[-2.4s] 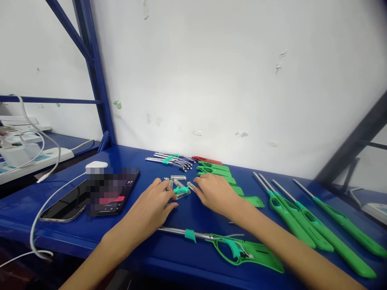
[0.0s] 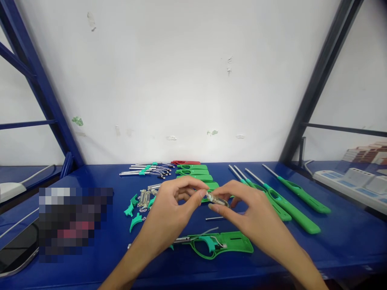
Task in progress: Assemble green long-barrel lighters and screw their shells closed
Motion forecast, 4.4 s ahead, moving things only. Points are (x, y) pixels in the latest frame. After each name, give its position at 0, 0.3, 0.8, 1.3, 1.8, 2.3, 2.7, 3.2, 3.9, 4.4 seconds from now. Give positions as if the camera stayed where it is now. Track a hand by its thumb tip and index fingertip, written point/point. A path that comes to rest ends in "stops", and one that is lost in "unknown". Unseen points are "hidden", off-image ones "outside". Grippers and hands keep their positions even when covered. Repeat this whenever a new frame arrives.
green long-barrel lighter: (204, 243) (204, 243) (204, 243) (204, 243) (213, 242) (216, 242) stops
clear plastic fuel tank: (216, 200) (218, 199) (207, 196) (207, 194) (235, 195) (237, 226) (235, 229) stops
left hand: (207, 190)/(211, 193) (206, 190)/(210, 189) (201, 190)/(189, 196) (206, 189)/(198, 188) (212, 217)/(215, 220) (211, 227)/(217, 235) (211, 229)/(218, 237) (211, 231)/(217, 239) (212, 232)/(218, 239) (212, 230)/(216, 236)
right hand: (212, 203)/(209, 201) (212, 201)/(207, 197) (213, 198)/(202, 191) (214, 197)/(205, 191) (236, 204)/(229, 193) (237, 221)/(229, 222) (233, 225)/(225, 225) (232, 228)/(224, 225) (232, 234)/(224, 227) (233, 233)/(225, 227)

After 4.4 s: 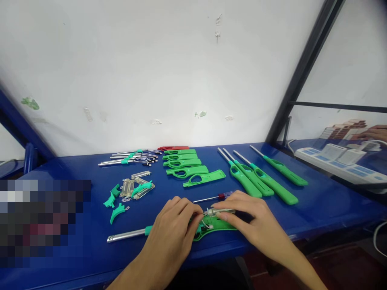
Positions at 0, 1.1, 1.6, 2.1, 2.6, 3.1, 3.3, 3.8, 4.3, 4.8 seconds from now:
left hand: (198, 213)/(202, 218) (198, 217)/(207, 216) (196, 225)/(203, 226) (195, 227)/(202, 229) (197, 226)/(202, 228) (196, 227)/(205, 225) (194, 227)/(208, 221) stops
right hand: (218, 213)/(211, 209) (221, 207)/(215, 209) (220, 208)/(217, 217) (221, 210)/(213, 212) (221, 209)/(215, 211) (220, 210)/(214, 215) (220, 213)/(214, 218) (221, 214)/(216, 221) (220, 214)/(214, 216) (220, 214)/(217, 218)

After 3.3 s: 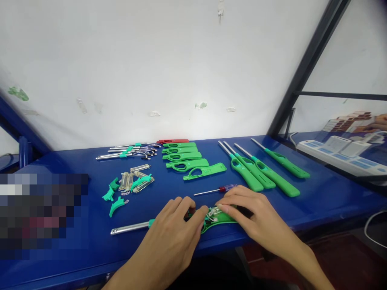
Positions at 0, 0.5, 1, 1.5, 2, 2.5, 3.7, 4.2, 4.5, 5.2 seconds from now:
green long-barrel lighter: (206, 220) (206, 221) (206, 222) (207, 222) (196, 219) (194, 219) stops
left hand: (195, 220)/(208, 214) (193, 219)/(210, 214) (191, 219)/(208, 217) (194, 219)/(209, 214) (171, 213)/(180, 211) (167, 215)/(180, 222) (166, 218)/(176, 223) (163, 211)/(172, 210) (163, 208)/(170, 209) (162, 204)/(175, 182)
right hand: (221, 205)/(214, 210) (222, 207)/(217, 213) (221, 207)/(215, 208) (221, 206)/(217, 210) (220, 211)/(218, 211) (218, 217)/(218, 214) (226, 206)/(225, 211) (226, 172)/(213, 157) (225, 174)/(212, 162) (226, 181)/(225, 169)

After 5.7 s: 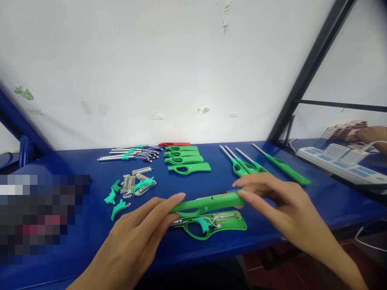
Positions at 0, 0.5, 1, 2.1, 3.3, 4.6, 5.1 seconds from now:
green long-barrel lighter: (197, 224) (197, 224) (196, 225) (197, 225) (201, 225) (187, 227) (181, 219)
green half-shell cover: (209, 203) (217, 216) (214, 222) (214, 222) (219, 224) (206, 226) hidden
left hand: (171, 217)/(184, 193) (178, 218)/(188, 208) (176, 222)/(186, 220) (176, 221)/(187, 218) (174, 226)/(183, 217) (169, 224)/(183, 219) (135, 202)/(142, 196)
right hand: (239, 193)/(234, 187) (237, 224)/(231, 202) (232, 228)/(224, 211) (230, 225)/(222, 211) (227, 233)/(220, 216) (224, 225)/(215, 214) (226, 228)/(208, 212)

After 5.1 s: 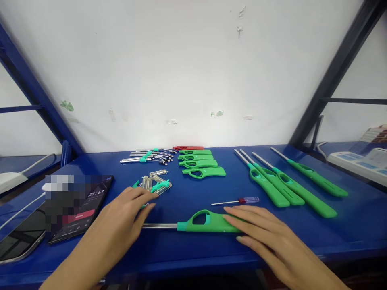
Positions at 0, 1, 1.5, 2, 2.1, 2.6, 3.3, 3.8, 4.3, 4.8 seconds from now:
green long-barrel lighter: (200, 222) (249, 224) (249, 224) (249, 224) (249, 224) (249, 224) (249, 224) (249, 224) (202, 221) (200, 220)
small screwdriver with red and clear handle: (240, 201) (241, 201) (250, 196) (311, 180) (312, 184) (293, 178) (289, 182) (291, 189) (271, 199) (262, 195)
left hand: (154, 202)/(160, 197) (141, 189)/(144, 196) (129, 188)/(135, 192) (224, 200)/(224, 210) (231, 197)/(233, 206) (237, 207)/(238, 212) (236, 206)/(238, 215) (241, 210)/(243, 219) (243, 215)/(248, 223) (241, 217)/(243, 217)
right hand: (245, 237)/(225, 218) (253, 210)/(244, 202) (265, 203)/(260, 198) (333, 155)/(332, 143) (325, 157)/(326, 145) (308, 159)/(306, 154) (300, 162)/(298, 158) (293, 173)/(290, 168) (265, 188)/(258, 189) (262, 182)/(244, 177)

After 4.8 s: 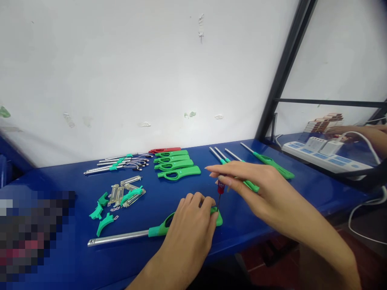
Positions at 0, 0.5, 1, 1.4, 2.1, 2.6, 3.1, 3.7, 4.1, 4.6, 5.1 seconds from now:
left hand: (213, 212)/(215, 212) (217, 212)/(220, 205) (211, 209)/(220, 210) (211, 208)/(219, 210) stops
right hand: (221, 178)/(206, 175) (208, 182)/(214, 186) (214, 187)/(219, 189) (223, 187)/(212, 184) (222, 184)/(216, 181) (225, 183)/(208, 176) (227, 184)/(210, 177) (220, 186)/(207, 181) (221, 188)/(210, 183) (216, 189)/(211, 183) (217, 186)/(210, 187)

